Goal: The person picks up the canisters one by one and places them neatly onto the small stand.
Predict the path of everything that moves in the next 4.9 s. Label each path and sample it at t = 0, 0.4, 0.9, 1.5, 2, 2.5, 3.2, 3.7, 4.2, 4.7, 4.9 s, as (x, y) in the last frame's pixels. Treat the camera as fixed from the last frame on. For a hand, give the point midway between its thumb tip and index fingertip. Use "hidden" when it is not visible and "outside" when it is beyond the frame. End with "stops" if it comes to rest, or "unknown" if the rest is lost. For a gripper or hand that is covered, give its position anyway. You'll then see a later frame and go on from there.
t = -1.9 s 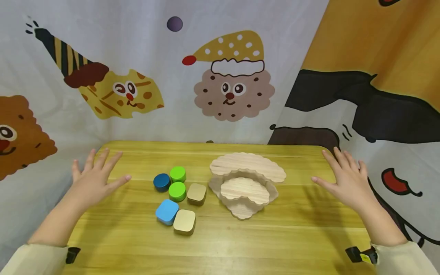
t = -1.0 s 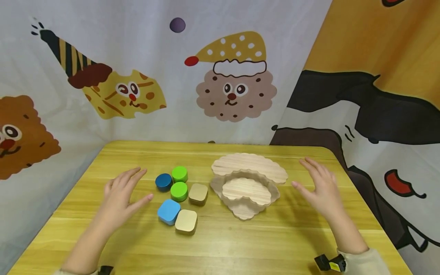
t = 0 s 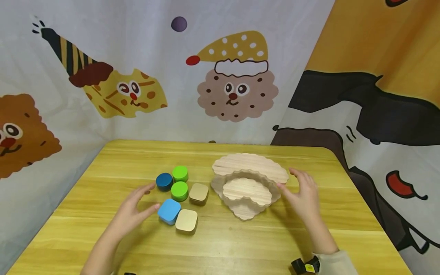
light blue square canister: (170, 212) (170, 212) (170, 212) (170, 212) (169, 210) (169, 211) (169, 213) (169, 201) (186, 193) (212, 186) (222, 181)
left hand: (158, 196) (161, 201) (163, 205) (165, 208) (169, 211) (171, 211) (169, 212) (168, 201) (186, 193) (213, 185) (223, 181)

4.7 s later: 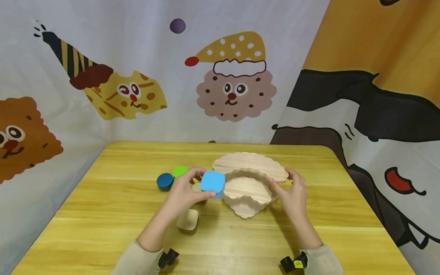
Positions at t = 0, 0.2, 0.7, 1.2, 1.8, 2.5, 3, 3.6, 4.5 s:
light blue square canister: (212, 184) (222, 180) (243, 170) (261, 163) (274, 162) (278, 164) (280, 168) stops
left hand: (213, 184) (223, 179) (245, 171) (263, 162) (276, 161) (281, 163) (281, 166) (278, 162) (252, 168)

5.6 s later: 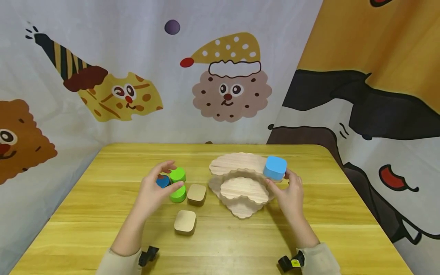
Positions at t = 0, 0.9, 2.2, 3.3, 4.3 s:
dark blue round canister: (162, 182) (162, 182) (162, 184) (162, 179) (175, 173)
left hand: (179, 173) (163, 170) (163, 181) (163, 176) (177, 172)

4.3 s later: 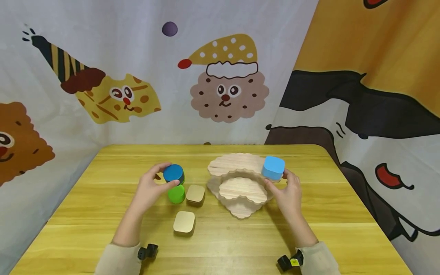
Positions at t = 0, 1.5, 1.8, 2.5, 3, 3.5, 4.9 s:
dark blue round canister: (174, 174) (235, 167) (243, 163) (252, 157) stops
left hand: (175, 173) (239, 165) (247, 161) (256, 153) (257, 155) (257, 155) (231, 155)

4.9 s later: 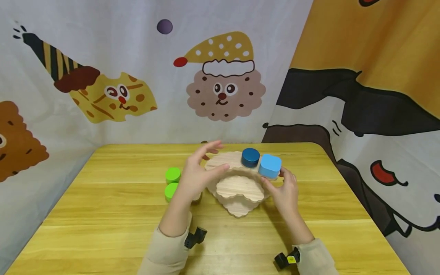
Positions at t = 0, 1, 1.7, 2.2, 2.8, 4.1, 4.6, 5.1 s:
green round canister: (172, 192) (172, 192) (172, 192) (172, 192) (173, 193) (175, 185) (181, 179) (196, 169)
left hand: (228, 154) (177, 170) (167, 177) (168, 186) (172, 192) (175, 185) (181, 178) (196, 168)

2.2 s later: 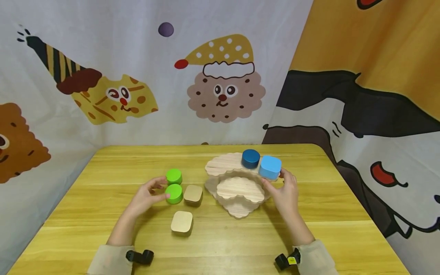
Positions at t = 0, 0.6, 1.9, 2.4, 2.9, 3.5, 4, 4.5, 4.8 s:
green round canister: (174, 194) (174, 193) (176, 186) (181, 180) (197, 170) (217, 159) (227, 154) (230, 155) (231, 156)
left hand: (168, 187) (173, 193) (176, 186) (181, 179) (197, 169) (218, 157) (228, 151) (231, 152) (231, 153)

